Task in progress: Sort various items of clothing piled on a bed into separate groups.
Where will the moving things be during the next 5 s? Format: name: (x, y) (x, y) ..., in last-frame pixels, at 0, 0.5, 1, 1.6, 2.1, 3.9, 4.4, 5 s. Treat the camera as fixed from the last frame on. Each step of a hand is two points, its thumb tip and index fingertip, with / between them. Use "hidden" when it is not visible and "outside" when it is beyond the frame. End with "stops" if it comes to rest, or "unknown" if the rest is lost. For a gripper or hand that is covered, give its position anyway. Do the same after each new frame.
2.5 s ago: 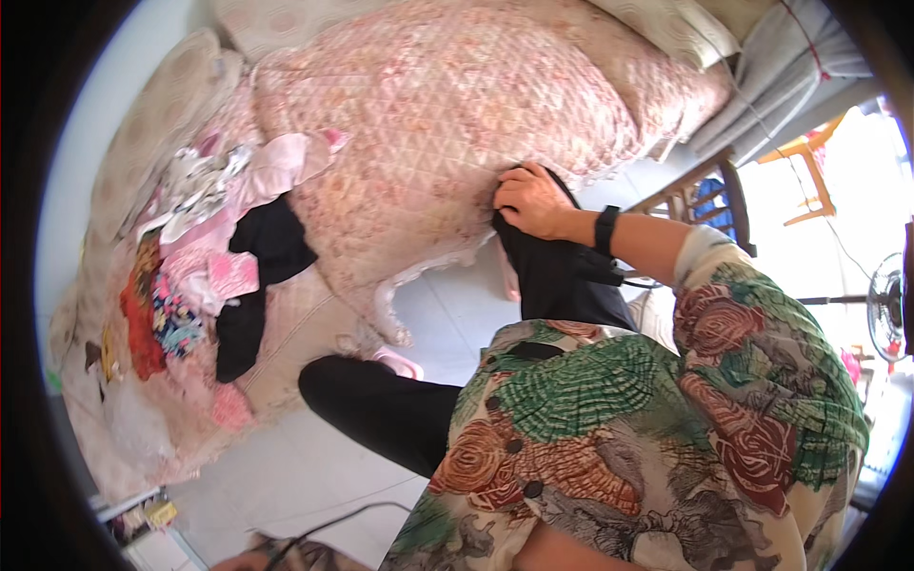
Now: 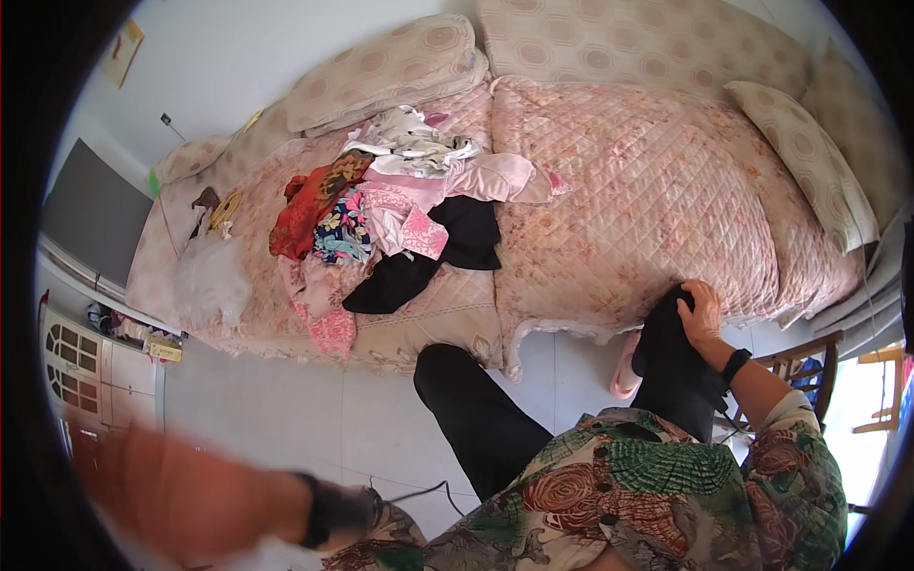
white garment with black print: (411, 143) (411, 143) (411, 143) (423, 146) (471, 172) (716, 188) stops
left hand: (135, 328)/(117, 300) (418, 208)/(407, 185) (431, 207)/(430, 177) (445, 182)/(431, 179) (483, 235)/(487, 235) (478, 366)/(491, 354) (498, 359)/(512, 349) (516, 362)/(522, 351)
right hand: (681, 304)/(685, 289) (682, 307)/(681, 295) (680, 306)/(678, 296) (679, 306)/(678, 297) (678, 308)/(678, 290) (874, 315)/(878, 300) unknown

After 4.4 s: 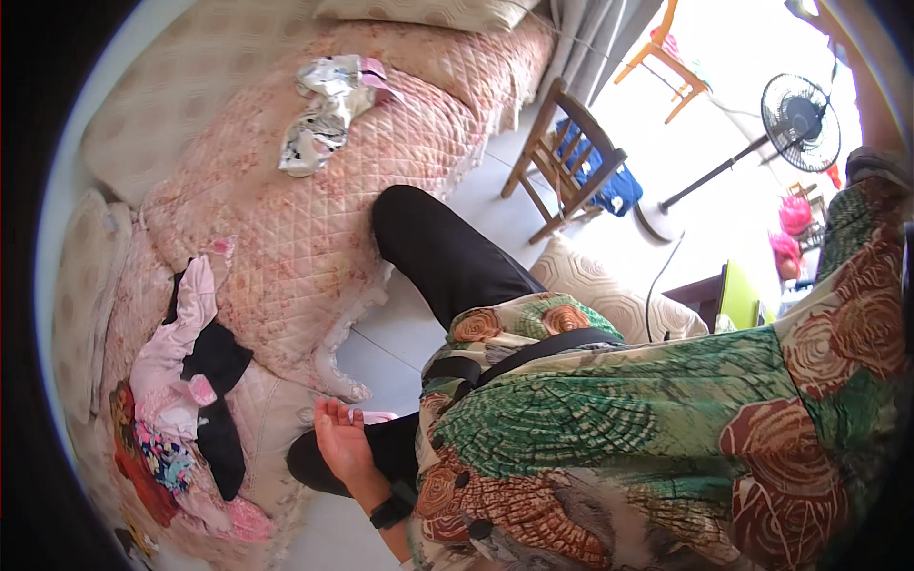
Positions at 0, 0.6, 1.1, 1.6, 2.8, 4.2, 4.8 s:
red-orange patterned garment: (137, 464) (137, 464) (137, 464) (131, 429) (192, 232) (279, 129) (279, 129)
navy floral garment: (166, 460) (166, 460) (166, 460) (166, 460) (166, 460) (206, 449) (186, 298)
left hand: (321, 419)/(322, 398) (333, 404)/(328, 390) (154, 446)/(130, 446) (157, 445)/(156, 451) (184, 231)/(169, 221) (249, 445)/(214, 467) (159, 313)/(156, 318)

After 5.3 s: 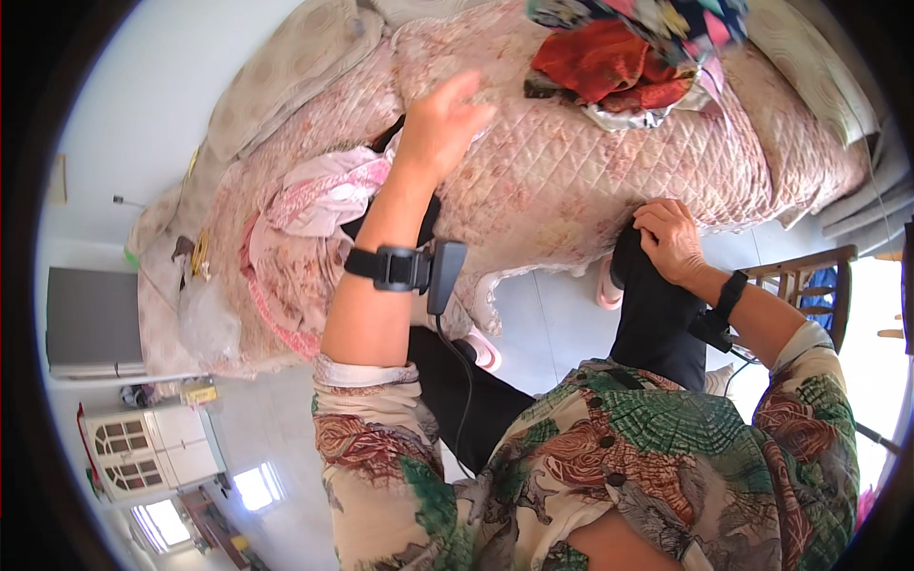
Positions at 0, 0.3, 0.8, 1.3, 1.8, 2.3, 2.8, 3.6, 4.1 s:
navy floral garment: (664, 20) (715, 91) stops
pink satin garment with bright pink cuffs: (328, 188) (345, 180) (328, 206) (385, 327) (449, 316) outside (662, 101) stops
pale pink floral garment: (297, 271) (297, 271) (297, 271) (297, 271) (297, 271) (297, 271) (304, 251) (343, 243) (523, 96)
left hand: (488, 112)/(470, 82) (340, 220)/(302, 193) (338, 271)/(328, 262) (462, 436)/(457, 415) (441, 418)/(431, 376) (353, 334)/(341, 313) (347, 263)/(311, 253) (330, 264)/(326, 247) (403, 216)/(364, 177)
right hand: (647, 232)/(645, 230) (648, 228)/(647, 228) (647, 228)/(643, 225) (559, 285)/(517, 243) (499, 164)/(485, 156) (666, 10)/outside (653, 225)/(650, 204) stops

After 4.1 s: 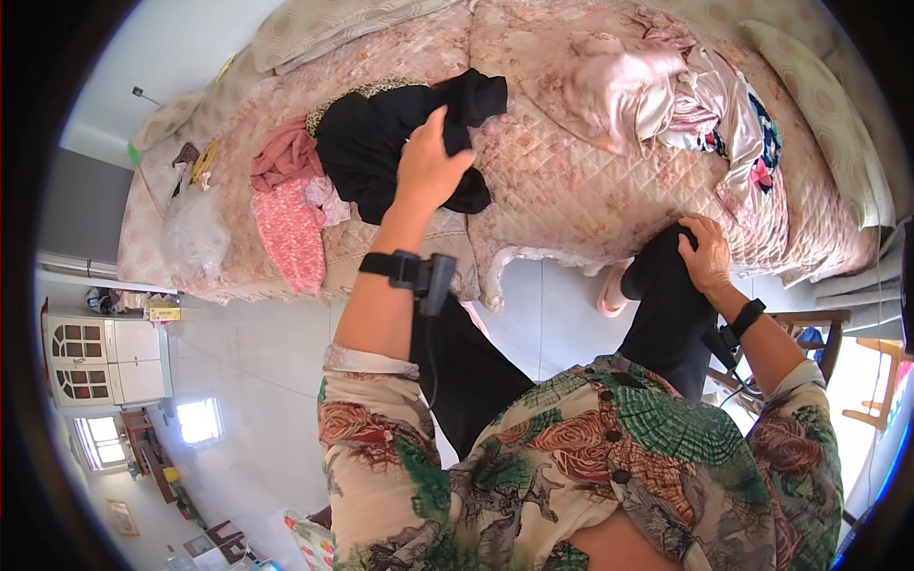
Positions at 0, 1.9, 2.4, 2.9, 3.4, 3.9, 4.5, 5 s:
pale pink floral garment: (614, 89) (607, 133) stops
black garment with white drawstring: (393, 143) (625, 46) (580, 75) stops
leopard print garment: (350, 97) (350, 97) (350, 97) (385, 109) (397, 107) (397, 118) (413, 205) (444, 108)
left hand: (467, 156)/(440, 106) (572, 92)/(524, 38) (371, 193)/(348, 181) (415, 140)/(383, 113) (410, 154)/(397, 126) (415, 161)/(412, 158) (385, 234)/(342, 200) (416, 81)/(407, 69)

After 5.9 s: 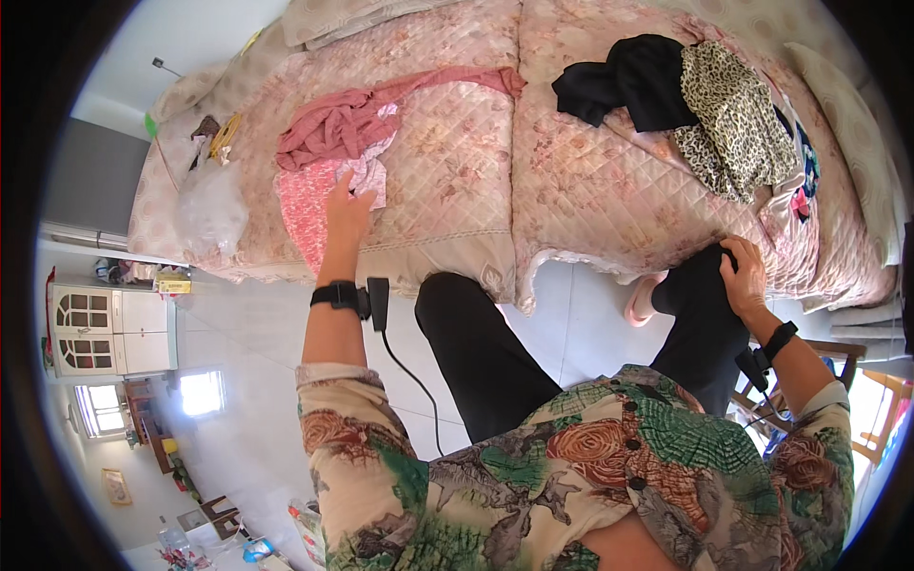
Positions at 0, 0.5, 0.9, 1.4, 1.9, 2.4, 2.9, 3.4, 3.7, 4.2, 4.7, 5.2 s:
dusty rose long-sleeved top: (337, 126) (334, 125) (333, 125) (333, 125) (333, 125) (321, 138) (390, 187) (395, 189) (568, 5) (575, 46) stops
pink and white patterned knit garment: (304, 211) (304, 211) (304, 211) (304, 211) (304, 211) (304, 211) (304, 211) (304, 211) (304, 211) (304, 211) (311, 203) (457, 83)
left hand: (371, 192)/(352, 177) (369, 153)/(363, 149) (420, 223)/(424, 211) (337, 201)/(352, 194) (305, 246)/(343, 184) (300, 244)/(335, 196) (374, 199)/(380, 187) (376, 200)/(378, 182) (385, 197)/(394, 184) (391, 194)/(400, 182) (401, 192)/(409, 182) (439, 202)/(446, 187)
right hand: (727, 257)/(728, 245) (725, 258)/(726, 245) (720, 255)/(721, 241) (666, 93)/(655, 68) (373, 122)/(372, 105) (363, 148)/(356, 134) (464, 232)/(438, 208) (442, 198)/(424, 171) outside (428, 113)/(399, 112) (352, 187)/(341, 190) outside

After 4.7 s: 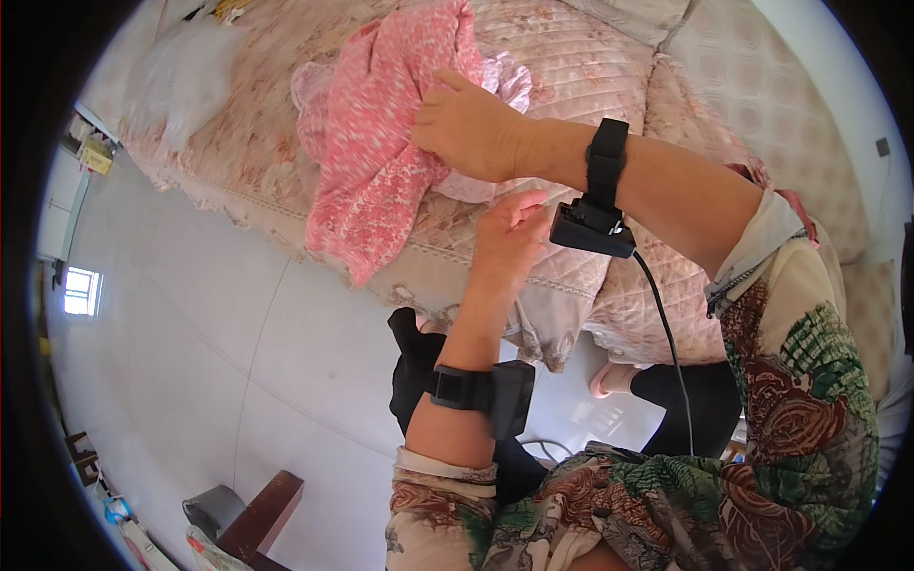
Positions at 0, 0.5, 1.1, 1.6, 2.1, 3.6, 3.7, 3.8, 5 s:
pink and white patterned knit garment: (383, 136) (680, 145) (769, 215) (769, 215) (769, 215) (769, 215) (769, 215) (769, 215) (794, 257)
light lilac-pink garment: (500, 86) (500, 86) (500, 86) (437, 107) (823, 206) (796, 255) (787, 267) (773, 219) (685, 132)
left hand: (553, 209)/(549, 196) (580, 244)/(577, 225) (587, 229)/(582, 212) (554, 237)/(554, 217) (584, 237)/(575, 224) (750, 283)/(762, 241) (748, 254)/(744, 228) (725, 160)/(743, 150) (727, 193)/(716, 185)
right hand: (454, 151)/(430, 143) (831, 165)/(825, 153) (586, 154)/(554, 104) (510, 162)/(490, 118) (865, 210)/(875, 204) (707, 365)/(705, 366) stops

